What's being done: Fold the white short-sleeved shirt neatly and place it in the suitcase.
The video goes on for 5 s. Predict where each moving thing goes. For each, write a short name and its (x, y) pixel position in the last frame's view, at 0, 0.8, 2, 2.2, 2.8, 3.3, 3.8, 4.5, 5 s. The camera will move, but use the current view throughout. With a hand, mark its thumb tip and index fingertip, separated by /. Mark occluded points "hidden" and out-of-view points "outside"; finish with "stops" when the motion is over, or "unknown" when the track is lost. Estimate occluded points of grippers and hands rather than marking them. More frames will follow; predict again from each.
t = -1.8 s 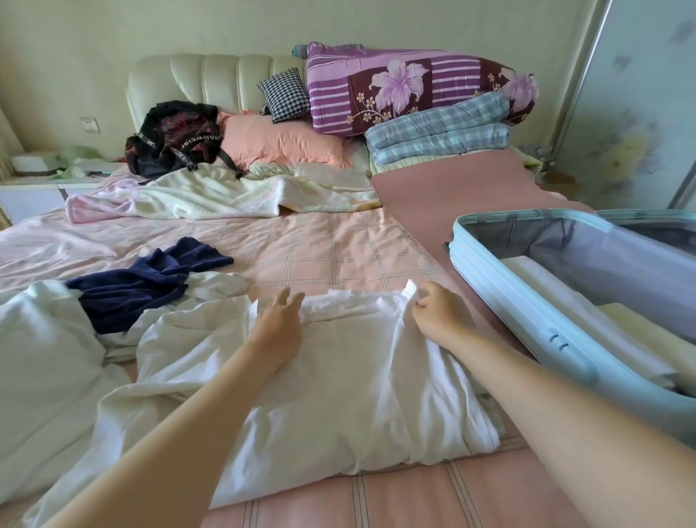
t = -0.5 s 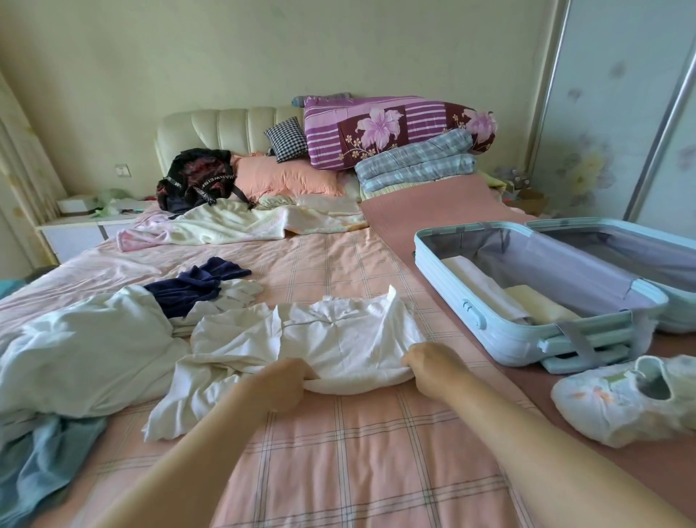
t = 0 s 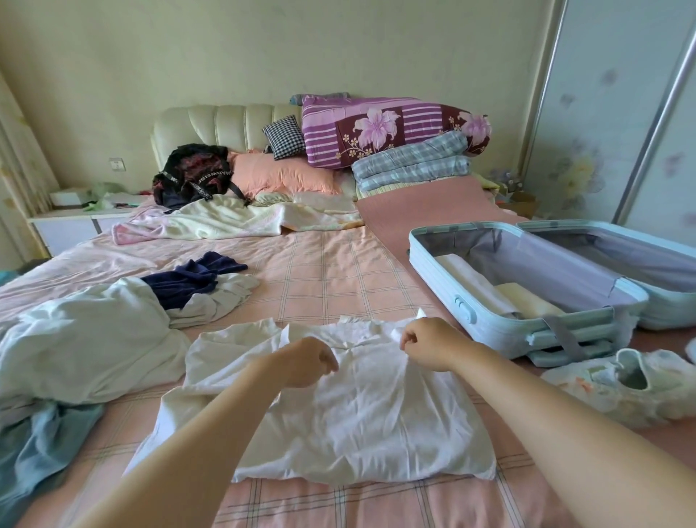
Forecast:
plain white T-shirt: (337, 403) (355, 393) (291, 392) (299, 394) (310, 396) (317, 391) (317, 384) (297, 413) (310, 403)
left hand: (320, 365)/(337, 372) (316, 307)/(307, 310) (178, 334)/(175, 329) (201, 321)/(233, 297) (210, 327)/(221, 308) (214, 404)/(196, 390) (122, 425)/(138, 430) (284, 405)/(314, 404) (418, 467)/(401, 400)
right hand: (412, 341)/(407, 353) (426, 316)/(425, 317) (291, 304)/(281, 307) (301, 326)/(295, 327) (318, 315)/(322, 317) (281, 357)/(275, 353) (350, 430)/(302, 395) (435, 401)/(437, 385) (483, 392)/(495, 401)

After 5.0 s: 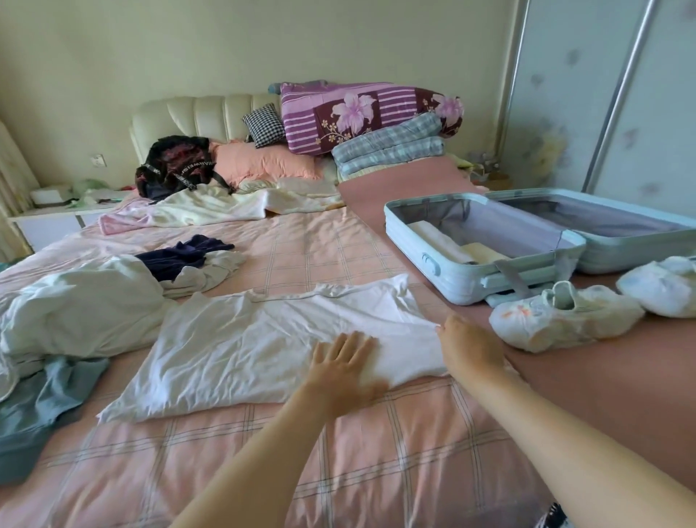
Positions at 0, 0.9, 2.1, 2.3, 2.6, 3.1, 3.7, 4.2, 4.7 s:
plain white T-shirt: (294, 343) (287, 350) (287, 339) (281, 345) (281, 346) (245, 341) (234, 342) (231, 351) (218, 340)
left hand: (386, 385)/(373, 336) (361, 304)/(361, 298) (411, 378)/(401, 328) (400, 382)/(407, 342) (403, 390)/(397, 338) (349, 311)/(352, 305) (293, 315)/(303, 303) (263, 315)/(262, 320) (280, 395)/(300, 355)
right hand: (441, 324)/(452, 332) (407, 281)/(409, 283) (444, 338)/(448, 351) (469, 345)/(463, 344) (420, 378)/(409, 333) (371, 288)/(410, 269) (316, 345)/(296, 332) (323, 358)/(314, 312) (320, 375)/(291, 338)

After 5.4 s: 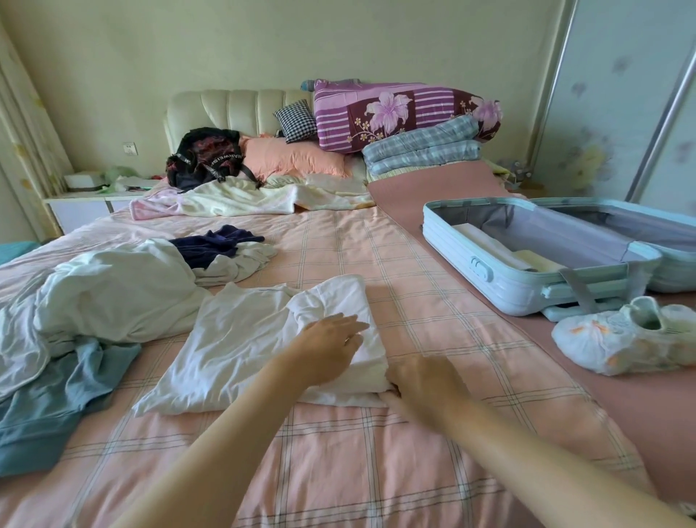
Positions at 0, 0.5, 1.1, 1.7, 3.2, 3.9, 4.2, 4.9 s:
plain white T-shirt: (272, 337) (275, 337) (282, 343) (273, 333) (330, 340) (342, 333) (343, 335) (355, 336)
left hand: (357, 334)/(365, 323) (359, 338)/(358, 316) (331, 326)/(332, 306) (319, 362)/(312, 338) (298, 308)/(316, 311) (331, 328)/(333, 299) (338, 332)/(333, 310) (367, 356)/(354, 310)
right hand: (376, 385)/(398, 391) (362, 363)/(397, 379) (378, 315)/(373, 309) (328, 350)/(327, 324) (354, 322)/(350, 292) (359, 375)/(354, 350) (362, 303)/(365, 314) (368, 290)/(365, 270)

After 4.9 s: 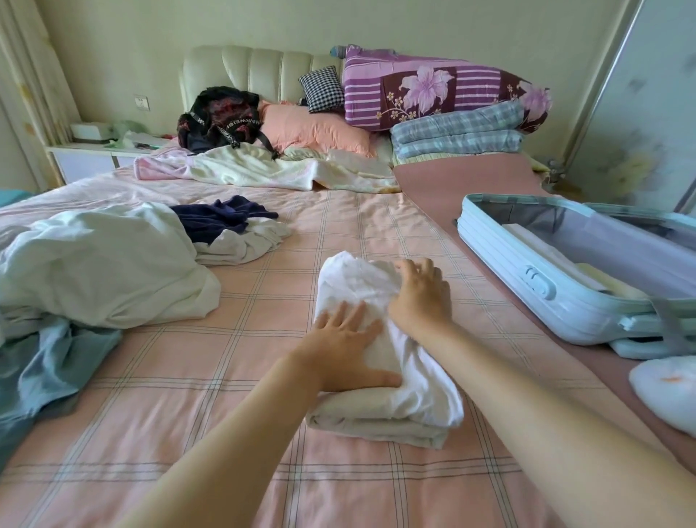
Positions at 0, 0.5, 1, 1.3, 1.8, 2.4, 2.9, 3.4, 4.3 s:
left hand: (398, 379)/(383, 316) (381, 403)/(368, 331) (332, 437)/(355, 379) (334, 383)/(329, 385) (343, 303)/(355, 286) (361, 334)/(363, 324) (353, 380)/(344, 339) (348, 306)/(363, 284) (345, 373)/(357, 309)
right hand: (401, 293)/(398, 268) (378, 356)/(385, 315) (399, 443)/(380, 375) (420, 407)/(418, 390) (419, 312)/(415, 322) (388, 418)/(370, 332) (415, 385)/(405, 329) (399, 304)/(396, 288) (414, 373)/(387, 312)

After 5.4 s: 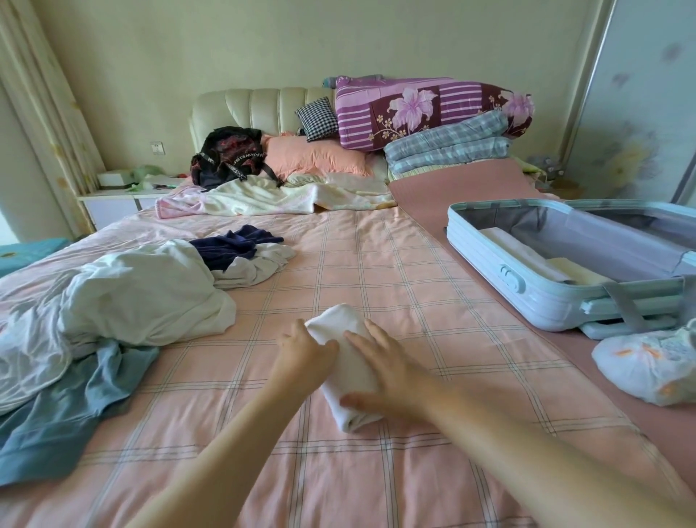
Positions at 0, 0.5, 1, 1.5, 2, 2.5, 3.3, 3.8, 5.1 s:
plain white T-shirt: (346, 365) (403, 326) (610, 198) (664, 166) (643, 233) (634, 249) (640, 247) (655, 238) hidden
left hand: (330, 339)/(306, 326) (394, 299)/(363, 295) (537, 216)/(506, 198) (572, 204)/(549, 192) (585, 251)/(571, 244) (607, 279)/(583, 262) (617, 299)/(585, 257) (601, 250)/(581, 230) (143, 288)/(153, 278)
right hand: (340, 402)/(347, 325) (406, 382)/(401, 306) (550, 205)/(529, 206) (629, 181)/(636, 169) (618, 232)/(623, 230) (630, 251)/(619, 254) (602, 262)/(593, 246) (606, 241)/(597, 239) (178, 322)/(165, 268)

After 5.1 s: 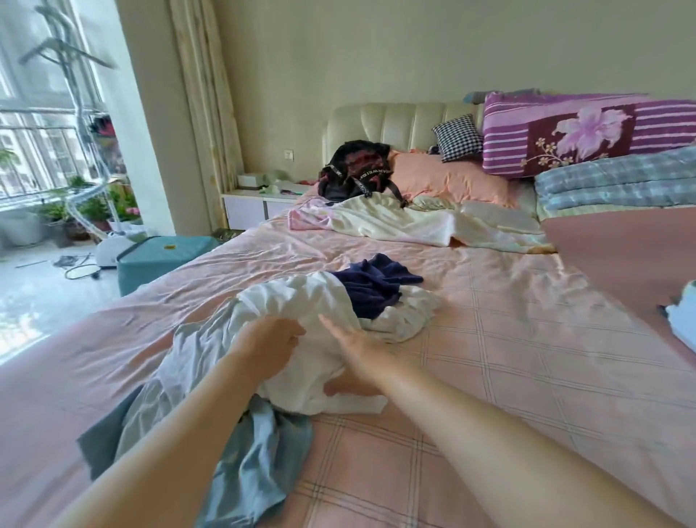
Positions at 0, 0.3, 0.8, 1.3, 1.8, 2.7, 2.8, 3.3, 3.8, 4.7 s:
white T-shirt with black logo: (310, 343) (319, 350) (408, 368) (419, 414) (420, 435) (421, 505) (415, 503) (411, 492) outside outside
left hand: (298, 336)/(306, 322) (318, 278)/(323, 283) (379, 378)/(423, 363) (436, 470)/(426, 411) (389, 491)/(425, 509) (332, 484)/(335, 483) (318, 431)/(328, 437) (285, 405)/(304, 372) (463, 526)/(497, 520) (393, 456)/(421, 429)
right hand: (329, 386)/(321, 315) (337, 327)/(341, 317) (617, 343)/(567, 321) (528, 483)/(506, 404) (545, 457)/(533, 447) (537, 427)/(537, 405) (489, 416)/(484, 392) (418, 430)/(436, 378) outside/(591, 527) (496, 463)/(441, 427)

